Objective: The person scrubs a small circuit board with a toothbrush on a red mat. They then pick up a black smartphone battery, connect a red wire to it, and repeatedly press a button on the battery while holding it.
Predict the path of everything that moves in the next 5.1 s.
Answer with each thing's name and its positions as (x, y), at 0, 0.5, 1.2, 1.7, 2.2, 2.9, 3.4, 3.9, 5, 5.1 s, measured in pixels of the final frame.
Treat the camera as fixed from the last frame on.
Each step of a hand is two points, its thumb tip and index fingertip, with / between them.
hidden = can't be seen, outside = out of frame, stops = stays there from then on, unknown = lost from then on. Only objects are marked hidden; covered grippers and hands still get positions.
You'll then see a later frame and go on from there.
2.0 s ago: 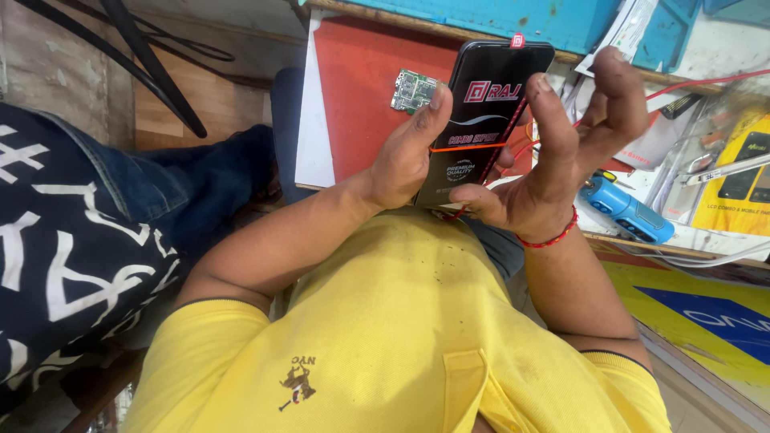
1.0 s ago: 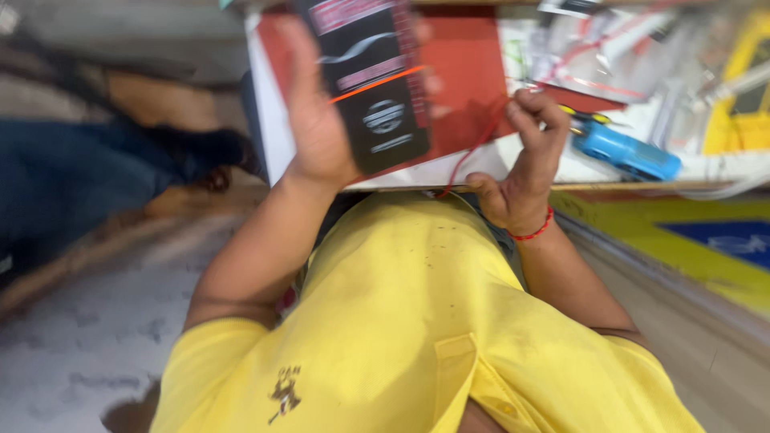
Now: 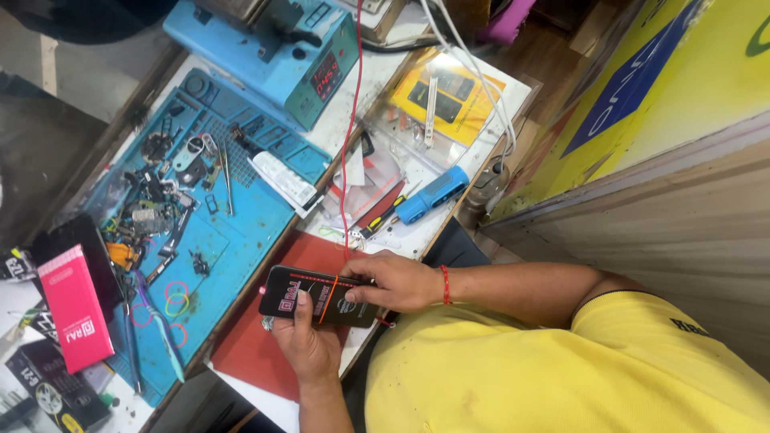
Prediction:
black smartphone with orange rubber band: (320, 297) (264, 305) (245, 417) (189, 406) (123, 393) (292, 354) (289, 359) (288, 363) (269, 334) (273, 332)
small green circuit board: (268, 322) (268, 322) (268, 322) (287, 328) (292, 334) (294, 303) (290, 298) (302, 317) (280, 271) (280, 271)
red wire: (345, 168) (332, 200) (330, 222) (340, 208) (340, 208) (340, 208) (340, 208) (340, 208) (322, 223) (326, 223)
left hand: (300, 297)/(294, 279) (236, 313)/(227, 296) (208, 421)/(196, 413) unknown
right hand: (349, 299)/(344, 283) (352, 283)/(354, 283) (348, 324)/(352, 314) (329, 342)/(292, 331) (317, 338)/(294, 328) (308, 310)/(282, 301) (308, 302)/(291, 299) (317, 312)/(297, 316) (348, 301)/(351, 296) (348, 289)/(347, 285)

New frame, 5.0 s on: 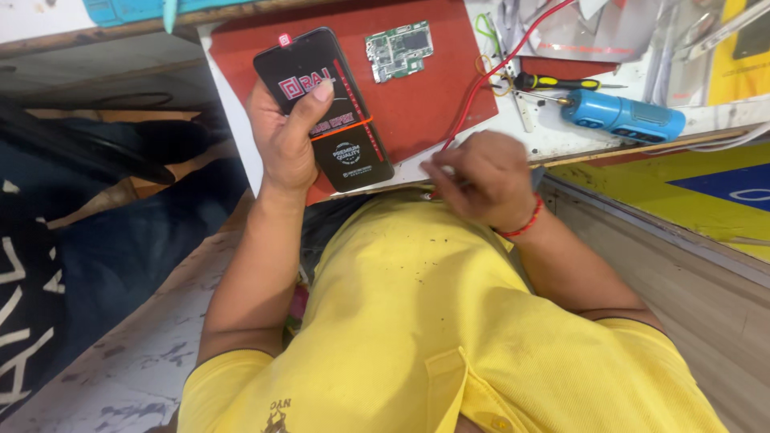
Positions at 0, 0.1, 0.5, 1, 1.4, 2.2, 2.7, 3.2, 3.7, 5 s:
black smartphone with orange rubber band: (322, 112) (327, 114) (325, 146) (330, 151) (322, 138) (320, 106) (330, 112) (334, 111) (333, 113) (378, 92)
small green circuit board: (399, 52) (399, 52) (384, 85) (390, 95) (389, 81) (391, 60) stops
red wire: (511, 54) (513, 58) (563, 27) (563, 27) (563, 27) (508, 47) hidden hidden hidden hidden
left hand: (323, 92)/(315, 73) (323, 94)/(316, 74) (332, 114)/(329, 89) (332, 115)/(327, 91) (322, 104)/(323, 79) (319, 88)/(314, 59) (318, 92)/(311, 64) (321, 92)/(313, 61) (329, 92)/(321, 61) (354, 64)/(371, 44)
right hand: (428, 164)/(442, 166) (441, 153)/(451, 152) (401, 123)/(387, 81) (398, 126)/(383, 91) (397, 115)/(389, 81) (469, 150)/(459, 140) (732, 111)/(738, 94) (677, 65)/(683, 58) (594, 59)/(604, 59) (419, 157)/(426, 104)

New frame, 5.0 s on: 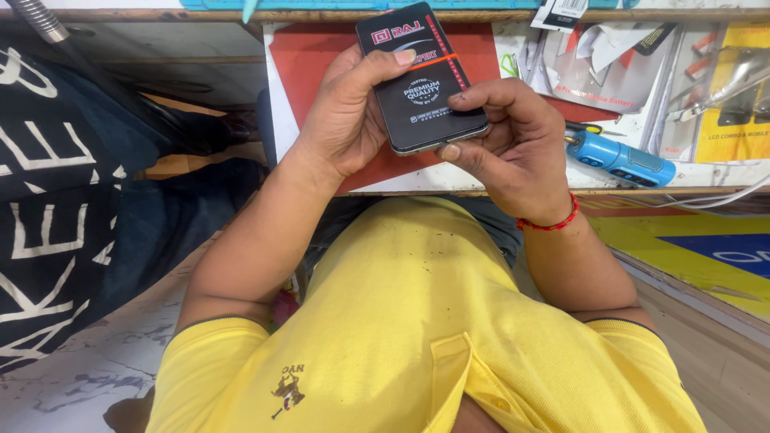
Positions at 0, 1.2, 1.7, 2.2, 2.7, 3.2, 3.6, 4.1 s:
black smartphone with orange rubber band: (421, 78) outside hidden hidden hidden outside stops
small green circuit board: (425, 69) (425, 69) (425, 69) (425, 69) (450, 79) (432, 77) (432, 77) (436, 89)
purple and teal toothbrush: (249, 10) (249, 10) (249, 10) (249, 10) (249, 10) (358, 83) (455, 148) (474, 100)
yellow and black screwdriver: (582, 127) (582, 127) (582, 127) (565, 123) (569, 141) stops
blue electric rotary tool: (621, 159) (621, 159) (621, 159) (621, 159) (680, 148) (656, 158) stops
left hand: (401, 53)/(417, 41) outside unknown
right hand: (447, 150)/(461, 100) (443, 110)/(445, 96) (460, 97)/(465, 88) (582, 144)/(585, 128) (581, 147)/(573, 137) (475, 139)/(478, 133) (471, 160)/(477, 122) (500, 143)/(494, 94)

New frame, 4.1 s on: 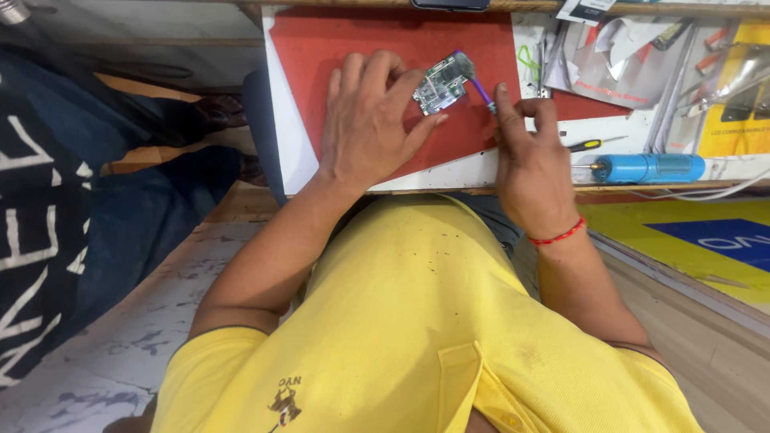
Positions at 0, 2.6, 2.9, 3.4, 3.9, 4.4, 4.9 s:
black smartphone with orange rubber band: (450, 4) (442, 43) (449, 44) (447, 89) (416, 90) (409, 95) (406, 96)
small green circuit board: (440, 85) hidden (578, 8) (556, 27) stops
purple and teal toothbrush: (487, 99) (539, 84) stops
left hand: (441, 121)/(420, 75) (412, 112)/outside (414, 109)/(392, 7) (421, 137)/(363, 35) (431, 118)/(399, 54) (431, 114)/(402, 49) (420, 110)/(407, 58)

